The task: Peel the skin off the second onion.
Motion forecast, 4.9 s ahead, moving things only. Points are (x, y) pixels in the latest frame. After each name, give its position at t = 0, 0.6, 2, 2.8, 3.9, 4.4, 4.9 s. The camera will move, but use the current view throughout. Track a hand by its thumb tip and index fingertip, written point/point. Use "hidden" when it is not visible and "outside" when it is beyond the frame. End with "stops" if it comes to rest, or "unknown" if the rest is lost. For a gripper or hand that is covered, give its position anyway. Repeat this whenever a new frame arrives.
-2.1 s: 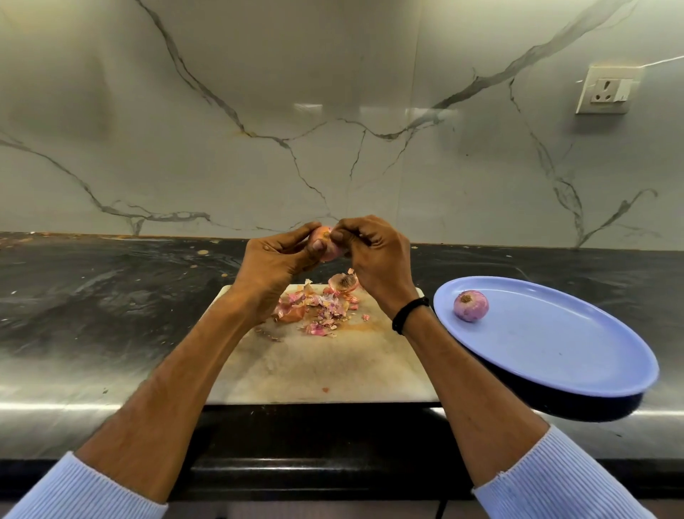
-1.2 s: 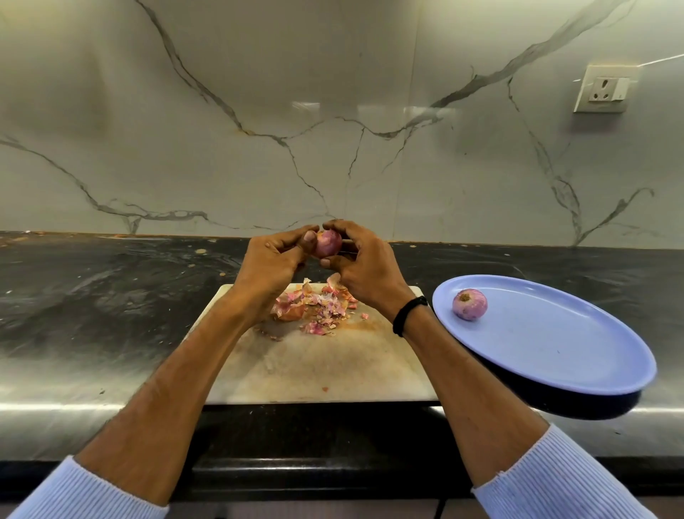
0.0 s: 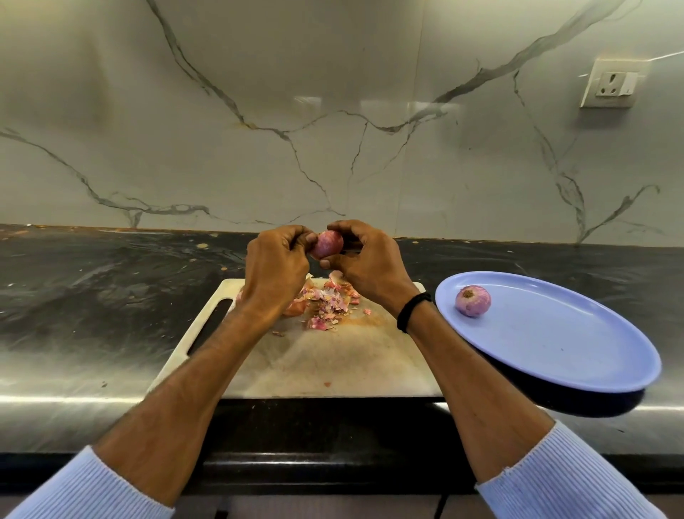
left hand: (308, 236)/(311, 231) (329, 238)/(320, 221) (329, 235)/(323, 219) (307, 242)/(313, 235) (321, 237)/(313, 213) (326, 238)/(328, 218) (324, 233)/(325, 216)
right hand: (321, 263)/(331, 226) (321, 252)/(337, 222) (320, 257)/(336, 220) (331, 259)/(334, 229) (335, 249)/(347, 212) (326, 250)/(338, 227) (329, 246)/(341, 234)

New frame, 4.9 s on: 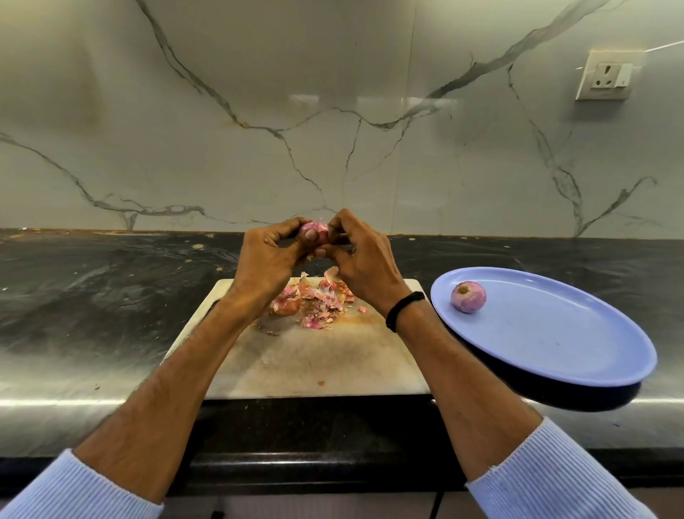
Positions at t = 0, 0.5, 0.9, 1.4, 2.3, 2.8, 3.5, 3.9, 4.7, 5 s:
left hand: (315, 232)/(316, 215) (315, 231)/(314, 214) (310, 230)/(312, 219) (310, 228)/(315, 221) (304, 221)/(313, 222) (298, 217)/(305, 223) (299, 218)/(313, 227) (293, 224)/(304, 214) (303, 233)/(315, 221) (310, 236)/(316, 224)
right hand: (322, 244)/(334, 233) (324, 241)/(329, 232) (324, 242)/(323, 217) (332, 231)/(328, 227) (322, 245)/(318, 223) (337, 239)/(330, 235) (323, 240)/(328, 229) (340, 246)/(330, 224) (331, 229)/(331, 220) (326, 231)/(328, 228)

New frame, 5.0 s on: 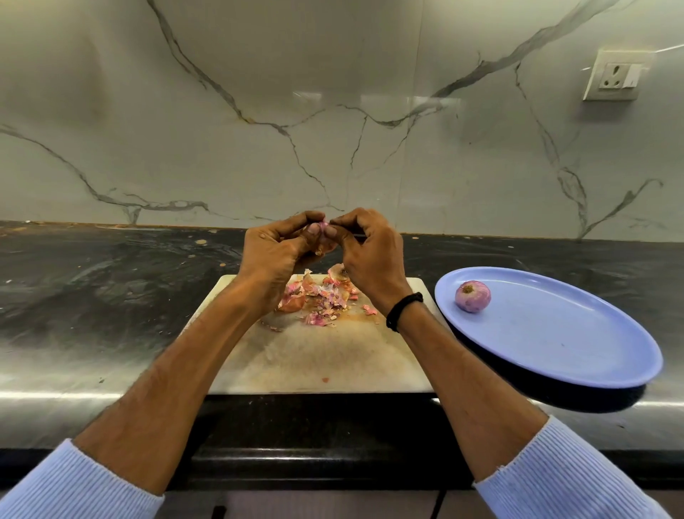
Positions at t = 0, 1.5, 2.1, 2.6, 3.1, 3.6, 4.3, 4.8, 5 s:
small red onion: (322, 237) (311, 225) (316, 234) (313, 227) (311, 226) (309, 223) (322, 230) stops
left hand: (317, 232)/(322, 220) (294, 209)/(312, 207) (301, 215)/(317, 213) (294, 211)/(312, 210) (301, 223)/(310, 212) (292, 222)/(312, 212) (311, 216)/(326, 221) (303, 213)/(314, 219) (312, 215)/(322, 225)
right hand: (332, 227)/(334, 225) (324, 240)/(336, 236) (318, 250)/(328, 218) (319, 244)/(333, 224) (336, 231)/(335, 226) (324, 243)/(336, 208) (356, 230)/(351, 234) (313, 248)/(333, 212) (320, 239)/(331, 215)

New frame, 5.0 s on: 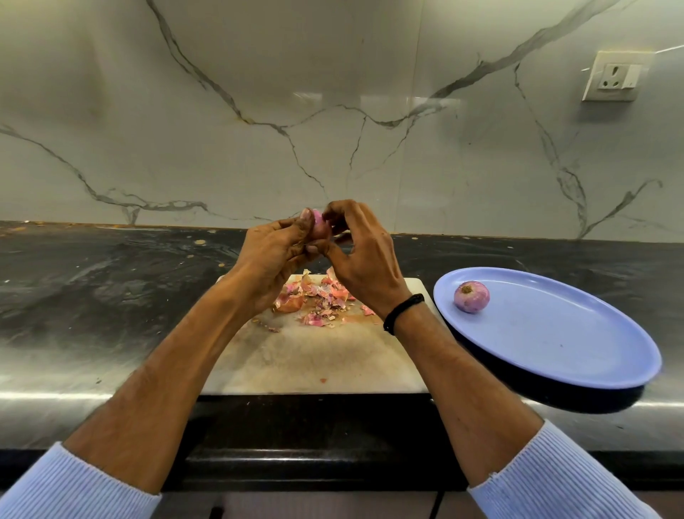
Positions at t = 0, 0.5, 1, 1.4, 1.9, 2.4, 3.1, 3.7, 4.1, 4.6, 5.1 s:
left hand: (309, 215)/(320, 225) (307, 214)/(312, 221) (311, 216)/(310, 222) (307, 215)/(304, 221) (312, 217)/(301, 223) (302, 210)/(310, 226) (306, 209)/(318, 227) (303, 209)/(311, 217) (305, 211)/(313, 217) (303, 209)/(307, 214) (296, 211)/(306, 216)
right hand: (318, 239)/(328, 215) (322, 231)/(330, 214) (331, 234)/(333, 229) (324, 231)/(326, 212) (332, 233)/(329, 229) (334, 236)/(334, 232) (325, 238)/(325, 212) (329, 233)/(329, 223) (332, 229)/(331, 215) (339, 221)/(335, 200) (350, 227)/(344, 223)

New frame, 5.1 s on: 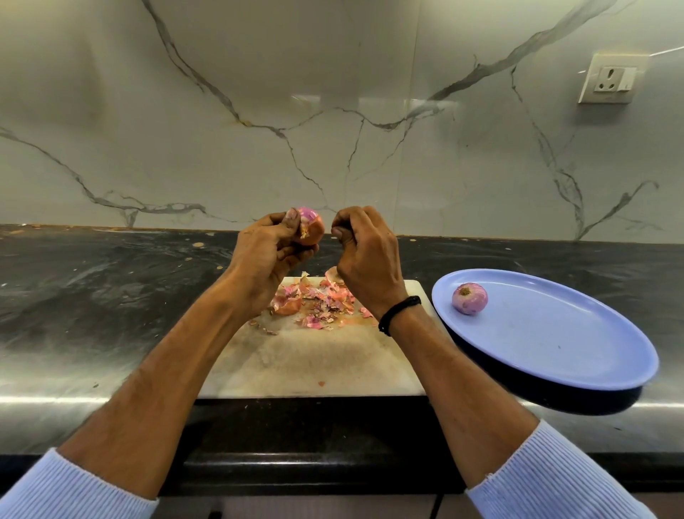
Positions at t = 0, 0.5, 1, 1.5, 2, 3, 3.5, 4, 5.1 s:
left hand: (294, 214)/(304, 219) (305, 216)/(311, 219) (286, 223)/(300, 214) (295, 221)/(309, 219) (293, 218)/(307, 219) (282, 223)/(302, 211) (295, 218)/(312, 214) (291, 222)/(311, 215) (288, 219)/(308, 214)
right hand: (349, 230)/(342, 226) (341, 227)/(334, 223) (331, 245)/(327, 209) (326, 237)/(323, 217) (326, 234)/(327, 221) (313, 247)/(324, 206) (314, 248)/(317, 216) (312, 251)/(322, 216) (313, 242)/(323, 233)

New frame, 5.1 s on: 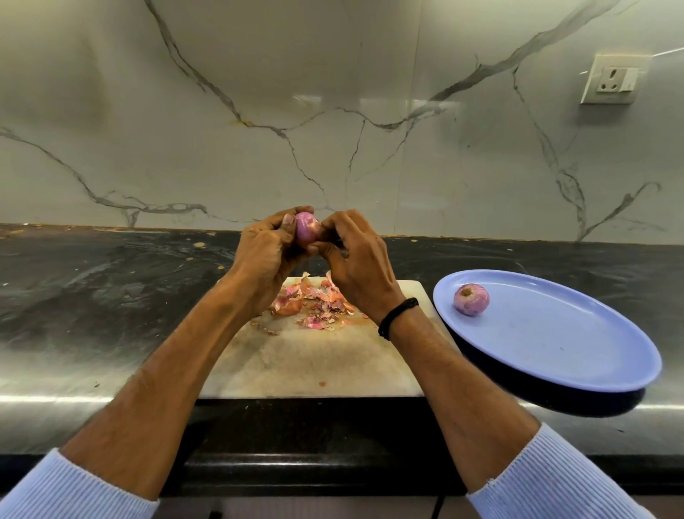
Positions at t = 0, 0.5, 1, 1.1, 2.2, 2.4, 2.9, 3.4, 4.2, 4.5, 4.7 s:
small red onion: (308, 229) (308, 229) (307, 228) (306, 228) (316, 227) (315, 228) (315, 225) (310, 229) (314, 239) (324, 246) (314, 238)
left hand: (289, 219)/(309, 214) (294, 220)/(313, 214) (288, 219)/(309, 212) (287, 218)/(306, 211) (303, 214)/(311, 217) (303, 213)/(311, 216) (303, 209)/(312, 219) (293, 213)/(308, 220) (295, 225)/(316, 219) (304, 228)/(325, 227) (292, 227)/(320, 220)
right hand: (314, 243)/(325, 233) (320, 236)/(323, 219) (334, 233)/(334, 229) (332, 239)/(331, 217) (326, 237)/(328, 235) (321, 235)/(326, 218) (328, 234)/(325, 218) (338, 235)/(332, 230) (327, 224)/(326, 221) (341, 227)/(340, 233) (363, 227)/(357, 223)

